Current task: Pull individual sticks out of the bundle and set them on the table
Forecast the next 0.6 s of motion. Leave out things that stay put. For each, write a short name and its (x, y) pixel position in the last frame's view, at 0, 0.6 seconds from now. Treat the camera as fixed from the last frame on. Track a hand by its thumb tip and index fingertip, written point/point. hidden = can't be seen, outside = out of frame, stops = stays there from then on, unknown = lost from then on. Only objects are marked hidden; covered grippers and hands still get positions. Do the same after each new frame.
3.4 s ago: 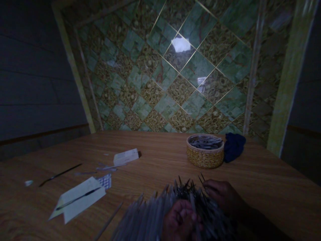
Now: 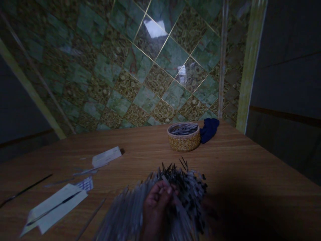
left hand: (172, 188)/(169, 186) (182, 195)/(178, 194)
right hand: (206, 221)/(206, 222) (206, 238)/(204, 234)

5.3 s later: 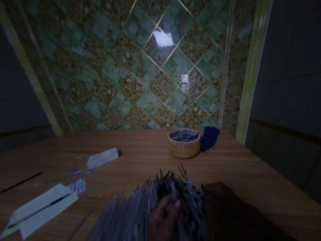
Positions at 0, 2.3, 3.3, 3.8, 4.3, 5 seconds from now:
translucent gray pen-like stick: (177, 206) (190, 207) (202, 215) (208, 220) (209, 222) (208, 226)
left hand: (181, 201)/(181, 206) (191, 217)/(196, 222) (197, 221)/(200, 235) unknown

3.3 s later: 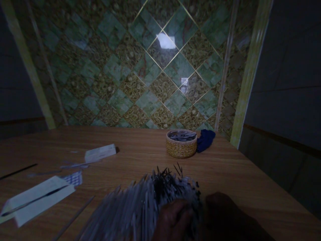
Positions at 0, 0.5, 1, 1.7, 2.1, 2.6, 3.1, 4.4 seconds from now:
translucent gray pen-like stick: (195, 206) (201, 210) (202, 211) (201, 215) (201, 217) stops
right hand: (201, 212)/(205, 214) (210, 198)/(207, 197) (210, 201)/(207, 200) (209, 206)/(208, 208) (207, 208)/(207, 211) (207, 209)/(209, 215) (207, 206)/(208, 212) (205, 202)/(215, 217)

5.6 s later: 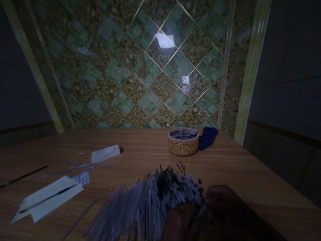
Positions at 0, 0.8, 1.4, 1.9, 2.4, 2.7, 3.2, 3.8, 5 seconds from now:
translucent gray pen-like stick: (202, 211) (199, 209) (200, 205) (197, 210) (219, 170) (221, 170) (226, 172) stops
left hand: (193, 221)/(195, 230) (192, 225)/(194, 224) (191, 221)/(190, 226) unknown
right hand: (205, 200)/(210, 205) (207, 188)/(215, 199) (210, 189)/(211, 193) (211, 200)/(209, 203) (226, 171)/(222, 173) (228, 171)/(224, 173) (212, 202)/(212, 206) (201, 218)/(200, 215) (194, 210)/(194, 207)

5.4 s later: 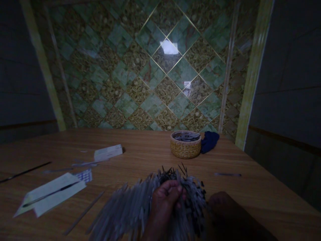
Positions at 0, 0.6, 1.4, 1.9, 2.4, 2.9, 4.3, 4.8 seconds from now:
translucent gray pen-like stick: (183, 204) (188, 203) (191, 207) (194, 218) (209, 230) (217, 226) (210, 225) (207, 223)
left hand: (183, 186)/(181, 188) (182, 186)/(181, 184) (188, 191)/(185, 190) (198, 200)/(194, 196) (214, 226)/(209, 227) (216, 234)/(213, 237) (213, 217)/(212, 222) (210, 214)/(207, 225)

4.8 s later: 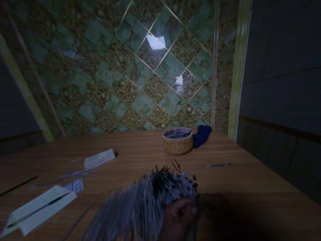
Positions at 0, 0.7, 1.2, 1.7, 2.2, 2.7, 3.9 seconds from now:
translucent gray pen-like stick: (195, 218) (202, 211) (202, 210) (203, 214) (205, 220) stops
left hand: (196, 209)/(196, 219) (207, 220)/(200, 230) (203, 221)/(202, 232) (200, 227)/(198, 233) (201, 235)/(197, 239) (201, 235)/(197, 237) (204, 232)/(193, 235)
right hand: (200, 207)/(203, 213) (208, 191)/(204, 196) (207, 195)/(205, 199) (212, 208)/(210, 208) (211, 203)/(213, 210) unknown

